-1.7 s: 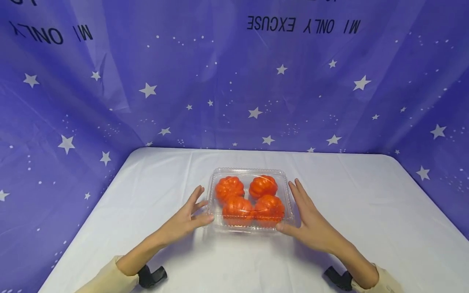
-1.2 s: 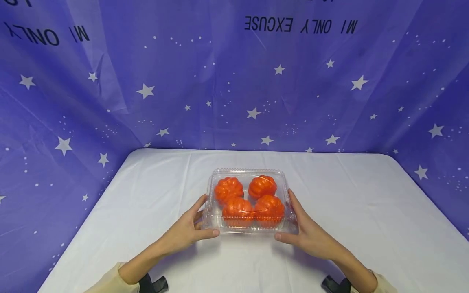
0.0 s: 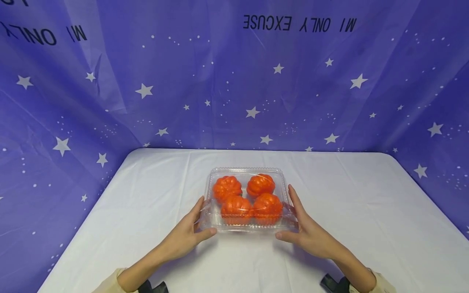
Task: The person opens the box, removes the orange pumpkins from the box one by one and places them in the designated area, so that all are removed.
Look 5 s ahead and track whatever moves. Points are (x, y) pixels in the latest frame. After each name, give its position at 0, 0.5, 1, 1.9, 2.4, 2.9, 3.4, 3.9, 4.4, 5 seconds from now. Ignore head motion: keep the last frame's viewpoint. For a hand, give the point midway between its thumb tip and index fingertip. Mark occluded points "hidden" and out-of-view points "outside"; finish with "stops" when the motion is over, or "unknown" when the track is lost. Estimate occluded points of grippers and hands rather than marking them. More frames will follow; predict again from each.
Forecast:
clear plastic clamshell box: (246, 199) (246, 199) (247, 199) (247, 198) (248, 198) (248, 197) (249, 197) (248, 194) (247, 185) (247, 186)
right hand: (282, 209) (283, 206) (284, 206) (282, 207) (284, 205) (284, 205) (283, 205) (286, 200) (281, 204) (280, 207)

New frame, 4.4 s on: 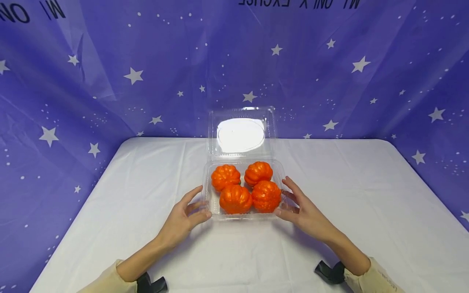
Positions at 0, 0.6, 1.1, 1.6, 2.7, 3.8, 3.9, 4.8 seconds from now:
right hand: (279, 194) (278, 197) (272, 191) (258, 193) (259, 197) (263, 191) (264, 190) (275, 192)

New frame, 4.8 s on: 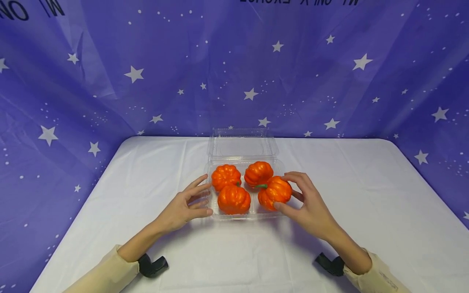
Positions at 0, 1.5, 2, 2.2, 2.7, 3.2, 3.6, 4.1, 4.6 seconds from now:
small orange pumpkin: (275, 194) (294, 185) (308, 182) (312, 180) (317, 181) stops
right hand: (277, 193) (296, 190) (308, 184) (311, 181) (318, 184) (318, 187) (317, 187) (319, 185) (302, 187)

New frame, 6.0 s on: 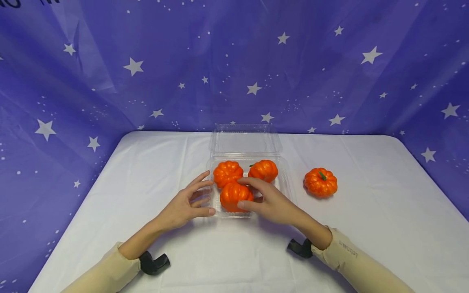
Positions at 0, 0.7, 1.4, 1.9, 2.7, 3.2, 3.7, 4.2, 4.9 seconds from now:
small orange pumpkin: (237, 197) (237, 197) (237, 192) (242, 188) (249, 192) (259, 196) (275, 192) (288, 190) (304, 189)
right hand: (236, 194) (238, 193) (239, 193) (243, 190) (250, 193) (259, 197) (276, 199) (289, 198) (302, 192)

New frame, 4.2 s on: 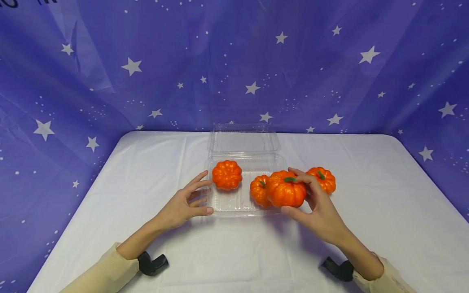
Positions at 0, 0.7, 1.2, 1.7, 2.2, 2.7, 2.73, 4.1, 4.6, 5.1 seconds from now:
small orange pumpkin: (286, 190) (303, 188) (323, 187) (343, 185) (360, 180) (357, 182) (357, 182) (354, 186) stops
right hand: (288, 198) (300, 191) (320, 190) (343, 183) (361, 178) (358, 181) (358, 181) (357, 185) (361, 182) (328, 186)

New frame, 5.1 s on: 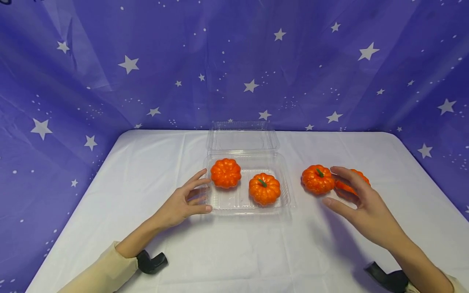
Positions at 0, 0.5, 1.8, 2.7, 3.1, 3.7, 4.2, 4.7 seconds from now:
small orange pumpkin: (265, 189) (265, 189) (256, 190) (254, 187) (254, 188) (259, 181) (270, 182) (282, 188)
right hand: (327, 184) (282, 185) (252, 190) (251, 187) (250, 189) (255, 182) (268, 183) (280, 188)

